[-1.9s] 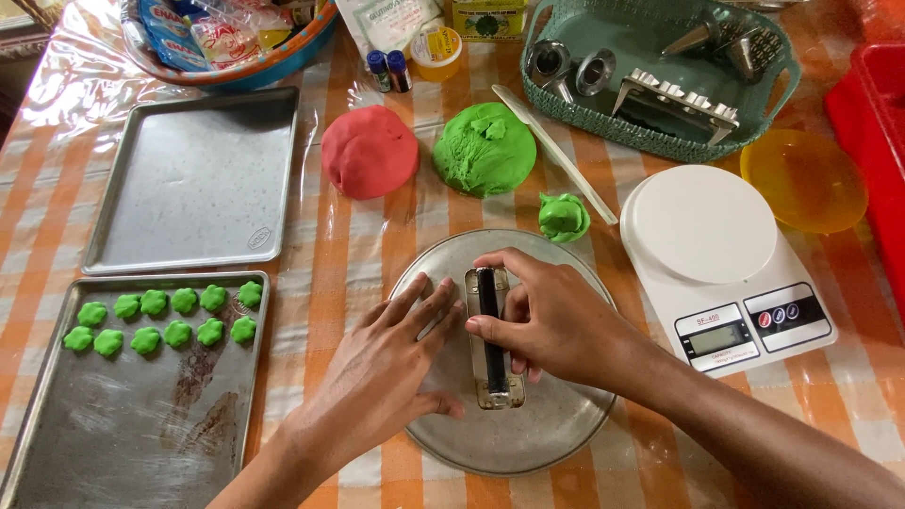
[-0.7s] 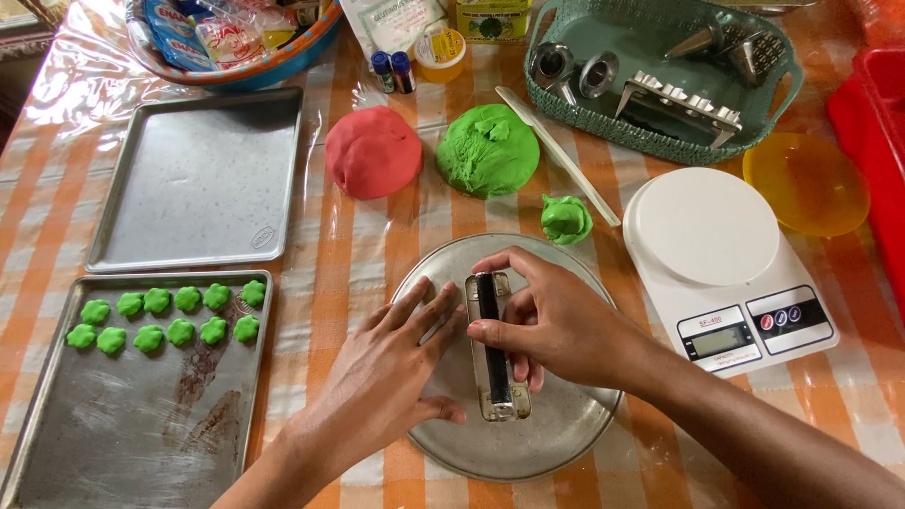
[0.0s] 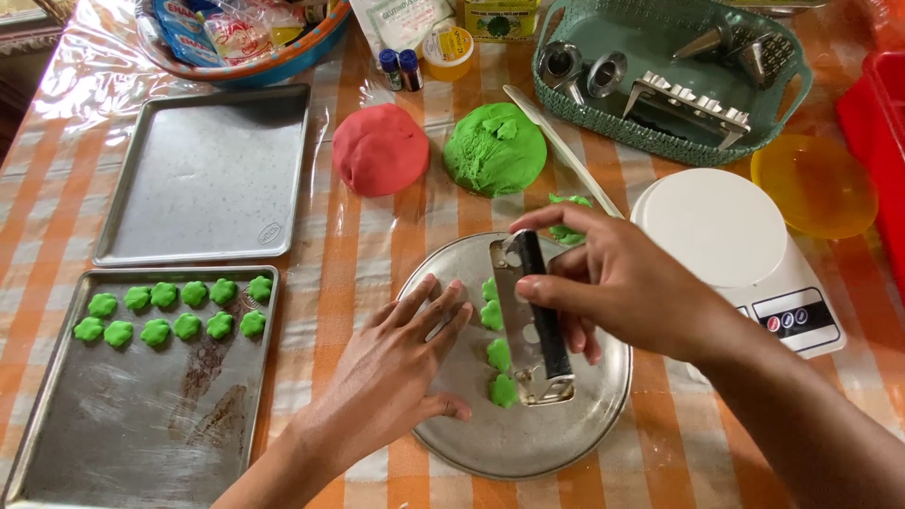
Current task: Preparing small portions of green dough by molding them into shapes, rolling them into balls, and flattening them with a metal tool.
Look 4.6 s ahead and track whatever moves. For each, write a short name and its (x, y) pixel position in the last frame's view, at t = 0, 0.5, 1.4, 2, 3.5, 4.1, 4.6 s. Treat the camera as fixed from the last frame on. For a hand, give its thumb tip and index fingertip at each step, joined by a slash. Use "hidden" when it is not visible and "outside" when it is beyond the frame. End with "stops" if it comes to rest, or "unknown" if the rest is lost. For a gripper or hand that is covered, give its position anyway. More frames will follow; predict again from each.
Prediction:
metal dough mold with black handle: (533, 318) (572, 349) (567, 308) stops
green dough flower: (491, 288) (491, 288) (490, 290) (499, 291) (492, 274) (280, 333) (265, 361)
green dough flower: (492, 315) (492, 315) (493, 314) (499, 316) (441, 285) (203, 367) (175, 368)
left hand: (470, 419)/(468, 305) (469, 422)/(472, 305) (498, 328)/(479, 311) (498, 330)/(483, 317) (391, 269)/(434, 252) (201, 361)/(220, 330) (204, 361)/(185, 329)
right hand: (521, 292)/(506, 240) (562, 328)/(543, 298) (504, 294)/(480, 279) (502, 303)/(488, 295) (532, 219)/(492, 232) (245, 320)/(250, 315) (221, 355)/(205, 351)

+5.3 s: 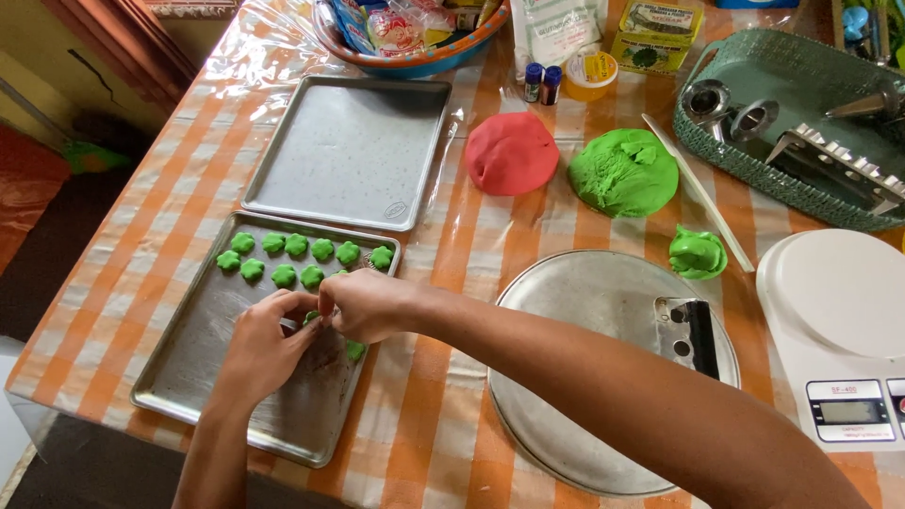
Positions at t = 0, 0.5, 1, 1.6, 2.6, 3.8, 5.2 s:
green dough flower: (355, 346) hidden hidden hidden (362, 318) stops
green dough flower: (311, 320) (311, 316) hidden hidden (331, 311) stops
green dough flower: (603, 370) (603, 370) (603, 370) (603, 370) (603, 370) (619, 332) (573, 300)
green dough flower: (604, 403) (604, 403) (604, 403) (604, 403) (604, 403) (597, 371) (532, 333)
left hand: (323, 317)/(327, 306) (319, 323)/(330, 305) (326, 322)/(329, 308) (337, 314)/(335, 297) (545, 390)/(533, 380) (602, 386)/(611, 350) (490, 302)/(532, 296)
right hand: (337, 319)/(329, 323) (339, 355)/(343, 344) (343, 324)/(329, 325) (361, 303)/(340, 313) (629, 341)/(614, 333) (618, 345)/(606, 330) (585, 268)/(550, 288)

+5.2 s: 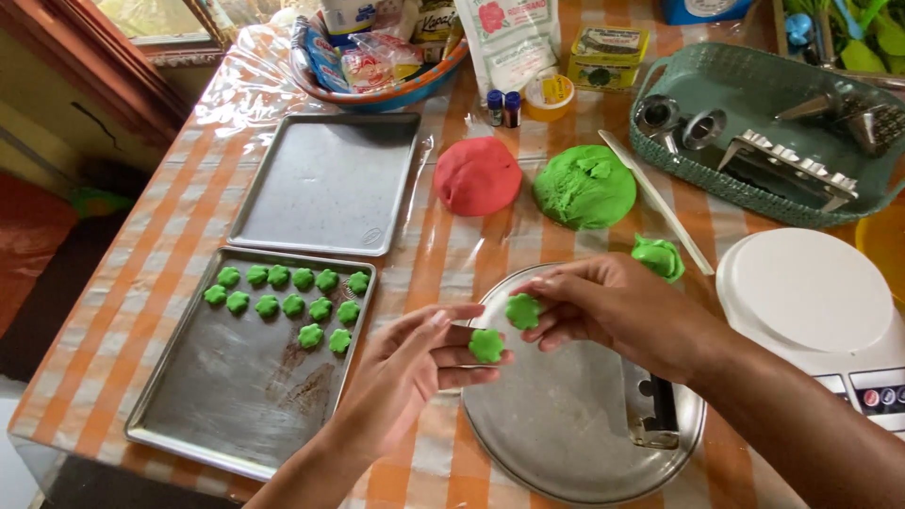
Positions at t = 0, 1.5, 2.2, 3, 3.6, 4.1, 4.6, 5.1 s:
metal dough mold with black handle: (651, 402) (651, 402) (651, 402) (652, 379) (830, 93) (794, 136) (869, 143) (869, 143)
green dough flower: (523, 311) (280, 341) (288, 339) (299, 338) stops
green dough flower: (486, 345) (260, 339) stops
small crumpled green dough lump: (658, 257) (658, 257) (658, 257) (658, 257) (656, 257) (654, 257) (662, 245) (696, 269)
left hand: (445, 318)/(487, 310) (262, 335)/(262, 319) (369, 321)/(372, 310) (542, 432)/(546, 345) (696, 260)/(697, 266) (660, 266)/(659, 230) (678, 264)/(685, 237) (726, 290)/(727, 261)
right hand: (535, 280)/(507, 301) (279, 339)/(271, 331) (490, 267)/(513, 264) (624, 360)/(644, 298) (857, 87)/(882, 55) (809, 132)/(819, 124) (770, 219)/(762, 208) outside

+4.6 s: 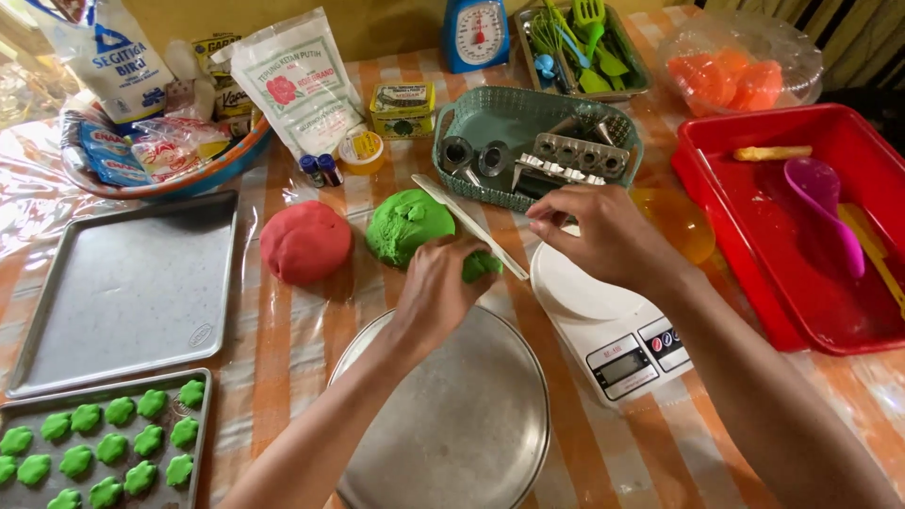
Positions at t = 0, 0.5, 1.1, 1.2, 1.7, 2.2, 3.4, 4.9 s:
small crumpled green dough lump: (481, 266) (499, 284) (491, 282) (493, 283) (487, 284) (498, 279) (584, 244) (524, 278)
left hand: (495, 280)/(494, 255) (523, 297)/(517, 272) (514, 294)/(507, 273) (515, 294)/(508, 274) (509, 294)/(502, 274) (527, 289)/(515, 268) (511, 255)/(520, 250) (533, 298)/(526, 260)
right hand: (538, 229)/(531, 220) (679, 343)/(703, 333) (685, 335)/(711, 319) (686, 334)/(713, 318) (680, 333)/(709, 317) (687, 285)/(691, 298) (557, 260)/(561, 233) (630, 354)/(663, 333)

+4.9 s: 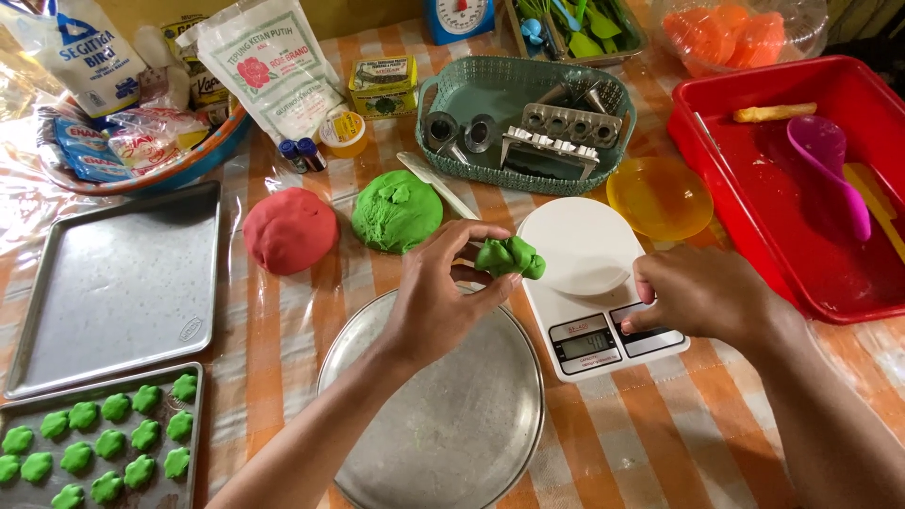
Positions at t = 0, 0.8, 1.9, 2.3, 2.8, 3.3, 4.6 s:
small crumpled green dough lump: (509, 257) (506, 257) (505, 258) (539, 264) (636, 200) (601, 212) hidden
left hand: (518, 277)/(510, 238) (514, 277)/(506, 238) (511, 275)/(503, 240) (544, 286)/(520, 216) (482, 246)/(484, 226) (442, 224)/(444, 213) (420, 250)/(417, 198)
right hand: (625, 330)/(658, 307) (663, 320)/(694, 300) (634, 305)/(674, 298) (559, 323)/(545, 217) (613, 223)/(626, 198) (585, 239)/(607, 207) (484, 237)/(484, 219)

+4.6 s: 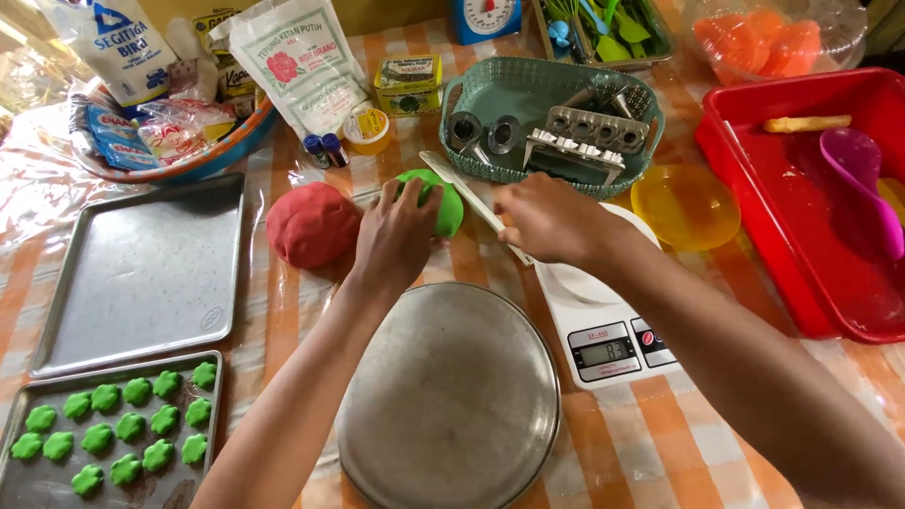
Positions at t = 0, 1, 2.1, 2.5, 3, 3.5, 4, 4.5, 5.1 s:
white plastic spatula: (475, 205) (443, 220) (423, 258) (406, 267) (423, 269) (421, 261) (476, 201) (470, 209) (471, 208)
large green dough ball: (430, 202) (414, 207) (406, 218) (404, 219) (411, 216) stops
small green dough strip: hidden hidden hidden hidden (374, 266) (360, 228) (370, 226) (387, 234) (439, 237)
left hand: (439, 247)/(438, 194) (405, 238)/(396, 222) (386, 273)/(371, 278) (383, 277)/(372, 277) (366, 272)/(362, 270) (346, 231)/(334, 195) (396, 232)/(387, 210) (419, 241)/(409, 218) (456, 240)/(453, 205)
right hand: (504, 236)/(505, 218) (479, 259)/(480, 248) (467, 281)/(471, 281) (451, 291)/(454, 291) (495, 288)/(467, 266) (478, 268)/(466, 254) (514, 242)/(513, 239) (488, 250)/(502, 244) (477, 243)/(512, 225)

